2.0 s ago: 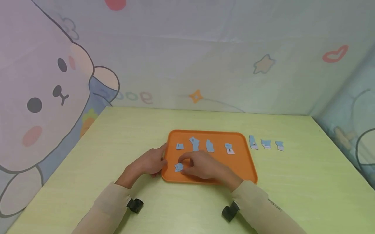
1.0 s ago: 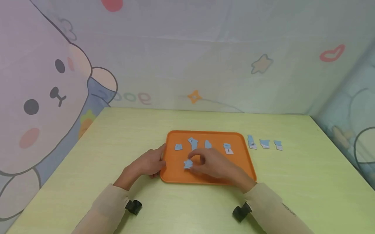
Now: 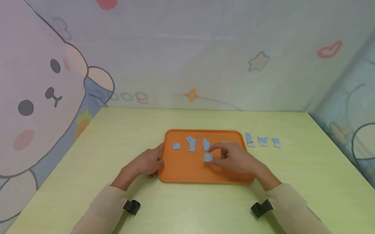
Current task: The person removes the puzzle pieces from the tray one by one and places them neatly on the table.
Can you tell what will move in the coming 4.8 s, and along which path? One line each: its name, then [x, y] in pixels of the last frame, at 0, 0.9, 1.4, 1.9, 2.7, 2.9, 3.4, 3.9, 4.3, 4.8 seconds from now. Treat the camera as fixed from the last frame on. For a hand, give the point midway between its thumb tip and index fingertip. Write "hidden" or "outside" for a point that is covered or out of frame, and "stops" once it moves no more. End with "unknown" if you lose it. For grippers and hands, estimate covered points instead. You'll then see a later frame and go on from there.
small jagged blue puzzle piece: [208, 157] [234, 152] [245, 149] [257, 146] [271, 147] [269, 151] [268, 151] [269, 152] [274, 148] [287, 143]
right hand: [207, 156] [231, 151] [242, 148] [252, 145] [267, 143] [269, 144] [264, 150] [262, 151] [265, 147] [277, 142]

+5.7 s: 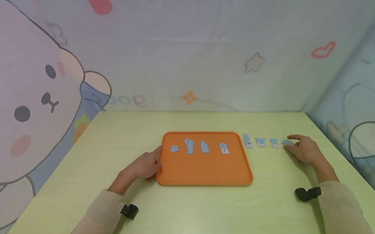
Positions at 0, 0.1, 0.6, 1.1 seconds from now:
right hand: [277, 140] [277, 138] [270, 131] [255, 132]

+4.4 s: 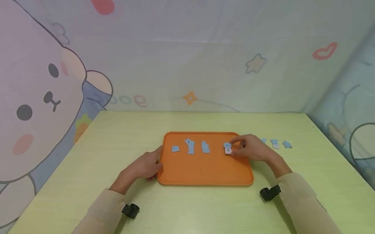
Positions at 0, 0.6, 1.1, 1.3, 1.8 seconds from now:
blue and white puzzle piece with a dark mark: [228, 148] [235, 147] [244, 149] [248, 151] [253, 157]
right hand: [227, 148] [233, 146] [243, 149] [246, 150] [251, 154]

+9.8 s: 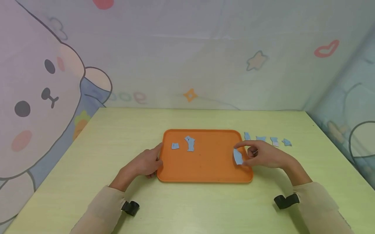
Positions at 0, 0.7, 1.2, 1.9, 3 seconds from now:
long pointed blue puzzle piece: hidden [252, 155] [264, 155] [268, 157] [269, 160]

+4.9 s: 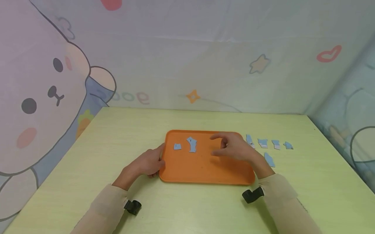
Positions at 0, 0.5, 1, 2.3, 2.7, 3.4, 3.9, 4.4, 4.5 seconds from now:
long bent blue puzzle piece: [192, 144] [192, 144] [192, 144] [192, 144] [192, 145] [196, 144] [201, 147] [210, 150] [212, 150]
right hand: [208, 145] [199, 146] [197, 146] [192, 144] [193, 143] [196, 144] [202, 147] [210, 151] [212, 151]

